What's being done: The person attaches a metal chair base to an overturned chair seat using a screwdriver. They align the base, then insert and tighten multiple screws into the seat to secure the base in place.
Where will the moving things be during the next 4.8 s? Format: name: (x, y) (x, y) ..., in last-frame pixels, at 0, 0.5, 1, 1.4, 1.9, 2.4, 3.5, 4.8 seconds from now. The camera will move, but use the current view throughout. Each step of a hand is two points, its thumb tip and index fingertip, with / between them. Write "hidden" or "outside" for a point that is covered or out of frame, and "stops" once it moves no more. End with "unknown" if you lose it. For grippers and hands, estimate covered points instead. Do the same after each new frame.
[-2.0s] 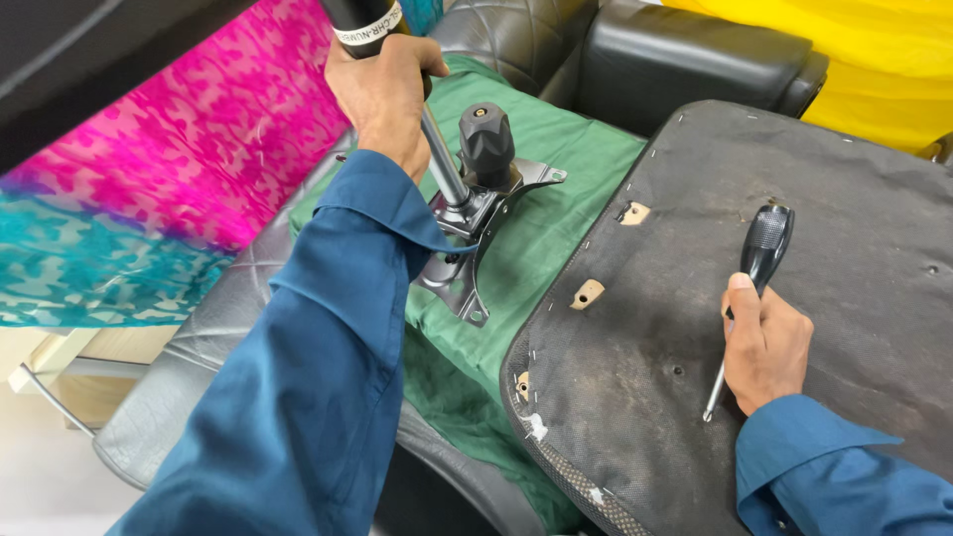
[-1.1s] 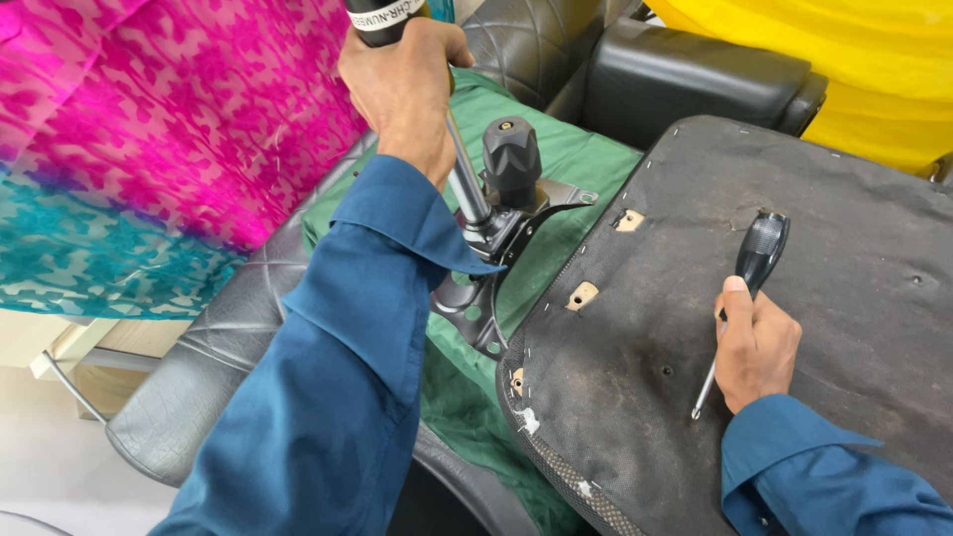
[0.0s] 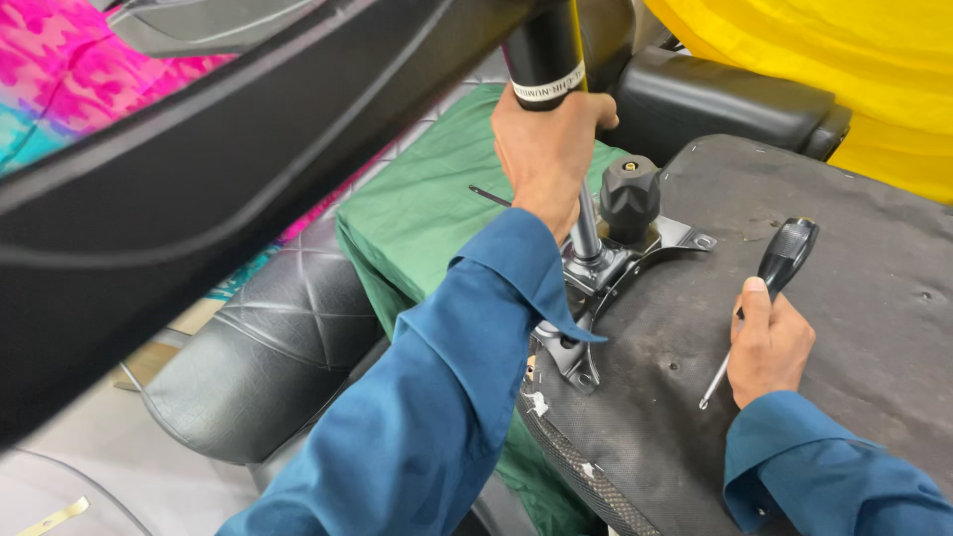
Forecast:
black chair base with gas cylinder and metal mounting plate: (584, 220) (588, 228) (590, 224) (590, 225) (607, 232) (608, 204) (615, 218) (641, 233)
black-handled screwdriver: (762, 293) (747, 288) (744, 290) (745, 289) (735, 282) (724, 284) (716, 285) (708, 283)
left hand: (607, 111)/(576, 99) (667, 98)/(602, 84) (661, 127)/(615, 133) (635, 148)/(616, 134) (664, 164)/(657, 161) (665, 226)/(626, 177) (624, 277)/(598, 224) (631, 280)/(598, 230)
right hand: (755, 280)/(733, 314) (735, 275)/(723, 310) (733, 276)/(721, 313) (734, 273)/(723, 308) (722, 269)/(712, 304) (708, 271)/(708, 306) (705, 269)/(700, 297) (691, 272)/(698, 271)

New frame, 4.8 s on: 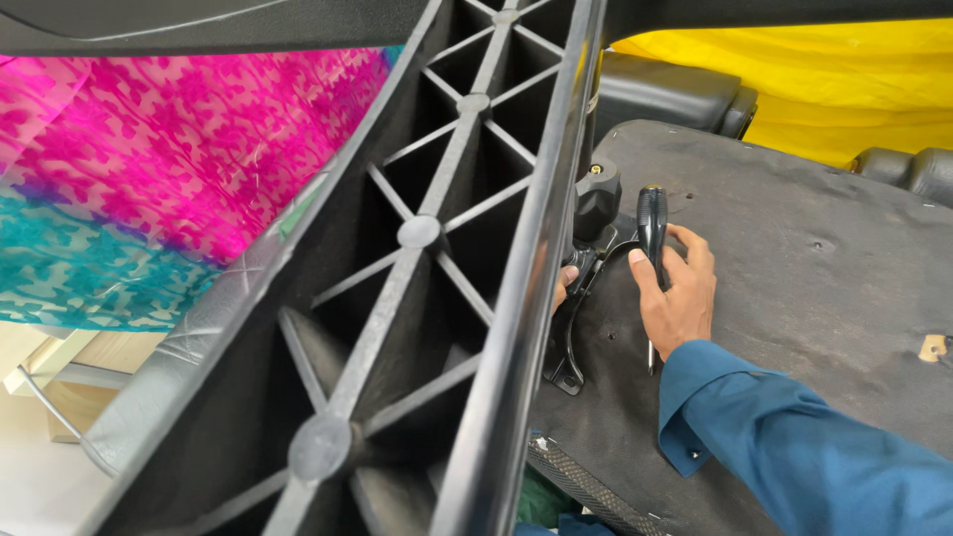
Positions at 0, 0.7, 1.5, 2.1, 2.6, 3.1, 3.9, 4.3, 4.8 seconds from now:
black chair base with gas cylinder and metal mounting plate: (585, 223) (580, 221) (569, 223) (589, 219) (647, 222) (639, 208) (669, 270) (690, 171) (730, 171)
black-handled screwdriver: (652, 265) (651, 268) (653, 260) (673, 262) (767, 292) (831, 339) (818, 357) (812, 366) (813, 368)
left hand: (581, 271)/(544, 225) (581, 274)/(548, 219) (585, 279)/(561, 214) (596, 282)/(571, 208) (625, 278)/(607, 214) (638, 265)/(623, 213) (679, 247)/(656, 201) (695, 240)/(670, 198) (651, 296)/(641, 208)
right hand: (636, 257)/(642, 254) (636, 256)/(643, 253) (635, 247)/(641, 250) (662, 248)/(665, 243) (754, 267)/(759, 291) (818, 315)/(803, 344) (794, 349)/(781, 383) (807, 341)/(790, 380) (792, 351)/(788, 378)

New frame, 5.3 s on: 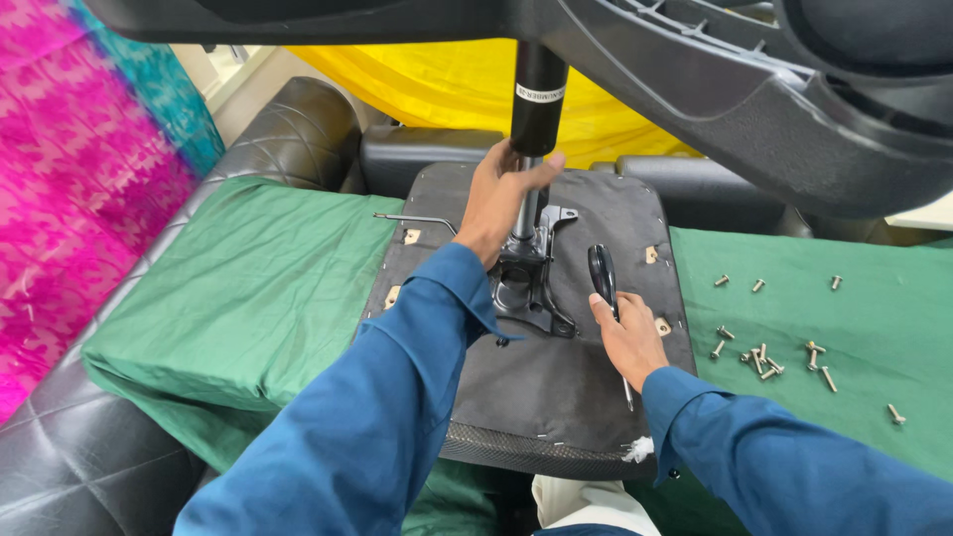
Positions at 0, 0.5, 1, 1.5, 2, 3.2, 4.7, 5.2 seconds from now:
black-handled screwdriver: (609, 307) (606, 305) (607, 311) (603, 323) (600, 322) (608, 325) (609, 325) (604, 274)
left hand: (557, 161)/(538, 142) (559, 129)/(524, 99) (546, 179)/(485, 130) (482, 323)/(464, 287) (481, 318)/(462, 290) (479, 326)/(474, 289) (484, 324)/(461, 308) (490, 332)/(461, 310)
right hand: (596, 297)/(603, 314) (593, 295)/(603, 304) (582, 306)/(600, 319) (560, 355)/(599, 343) (562, 358)/(596, 342) (572, 353)/(575, 325) (574, 345)/(589, 334) (557, 283)/(583, 285)

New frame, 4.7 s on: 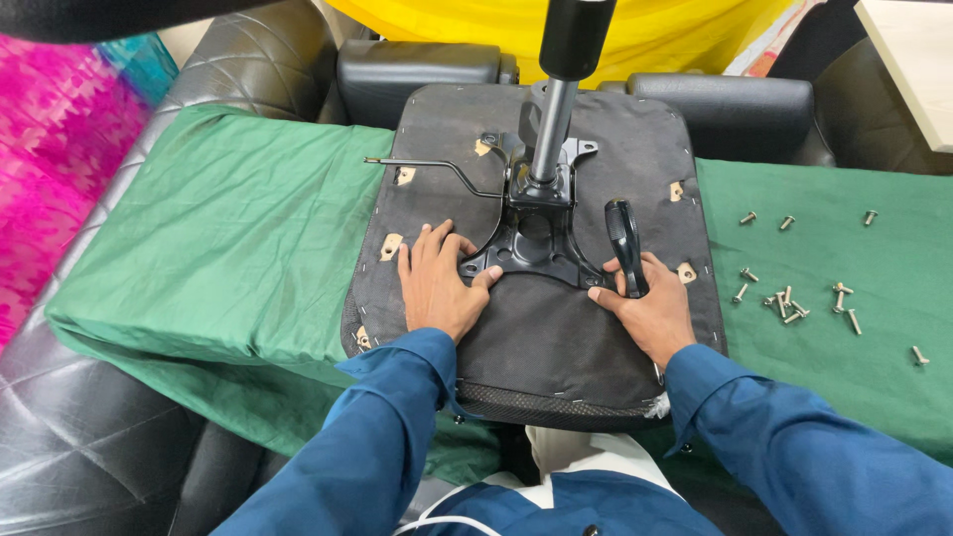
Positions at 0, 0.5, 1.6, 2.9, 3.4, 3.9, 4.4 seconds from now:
black chair base with gas cylinder and metal mounting plate: (551, 131) (549, 131) (551, 149) (567, 151) (568, 143) (569, 136) (567, 130)
black-handled screwdriver: (631, 271) (628, 216) (596, 123) (602, 122) (606, 110) stops
left hand: (497, 273)/(471, 256) (504, 282)/(472, 259) (506, 173)/(497, 119) (489, 197)/(491, 157) (502, 183)/(481, 157) (501, 182)/(481, 156) (498, 175)/(466, 151)
right hand: (593, 294)/(608, 281) (577, 227)/(602, 229) (534, 148)/(561, 137) (536, 145)/(566, 120) (537, 134)/(569, 112) (535, 123)/(565, 108) (535, 119)/(561, 107)

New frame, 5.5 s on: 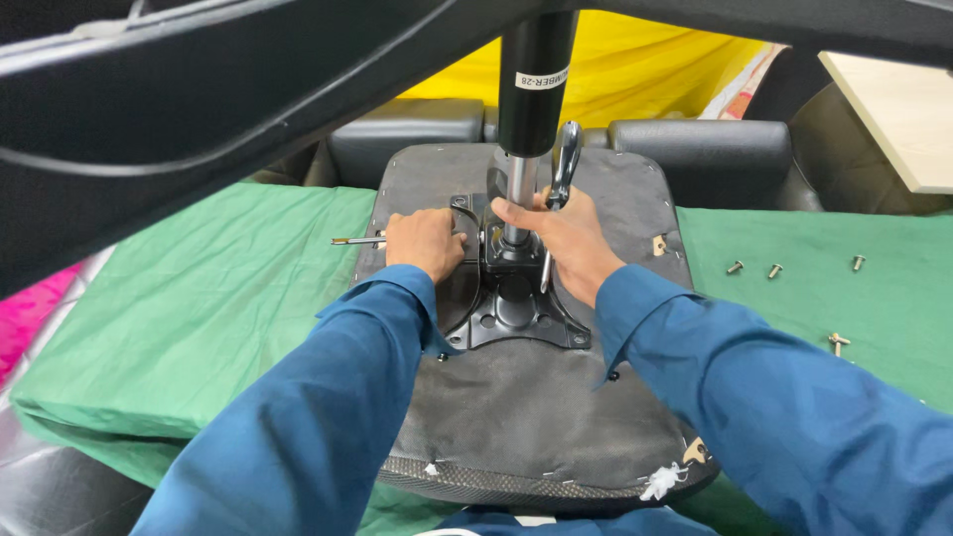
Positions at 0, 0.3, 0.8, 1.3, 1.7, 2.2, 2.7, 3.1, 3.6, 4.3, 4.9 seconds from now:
black-handled screwdriver: (558, 194) (604, 242) (612, 283) (615, 290) (616, 292) (620, 294) (614, 296) (612, 298) (616, 299) stops
left hand: (464, 239)/(447, 236) (461, 233)/(447, 238) (461, 229)/(441, 234) (467, 228)/(445, 234) (463, 229)/(447, 236) (466, 267)/(437, 222) (485, 339)/(453, 305) (483, 336)/(453, 298) stops
right hand: (499, 208)/(515, 196) (562, 241)/(596, 268) (571, 299)/(614, 305) (586, 314)/(598, 311) (588, 314)/(607, 316) (587, 320)/(597, 319) (582, 319)/(594, 321) (581, 319)/(599, 326) (594, 327)/(609, 327) (590, 329)/(612, 330) (587, 328)/(607, 335)

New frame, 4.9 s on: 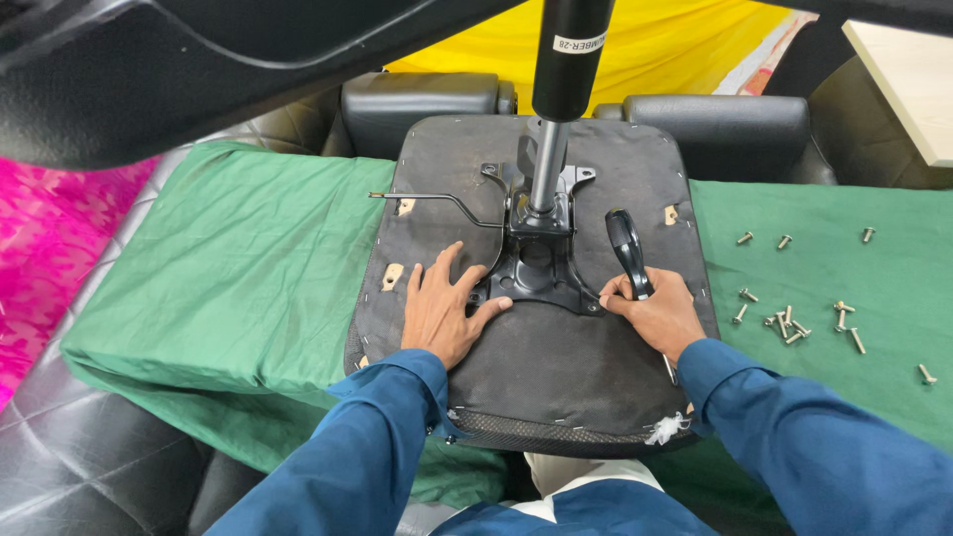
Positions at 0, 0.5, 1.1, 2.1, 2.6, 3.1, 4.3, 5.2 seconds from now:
black-handled screwdriver: (637, 280) (637, 281) (634, 276) (669, 272) (716, 273) stops
silver screw: (740, 313) (740, 313) (740, 313) (740, 313) hidden hidden (755, 252) (588, 303)
left hand: (508, 303)/(482, 270) (505, 314)/(475, 281) (504, 305)/(472, 280) (503, 303)/(468, 286) stops
right hand: (607, 302)/(627, 309) (608, 299)/(623, 306) (610, 270)/(618, 296) (650, 259)/(655, 281) (713, 283)/(725, 279) (738, 304)/(764, 302) (760, 254)/(751, 250) (594, 301)/(597, 297)

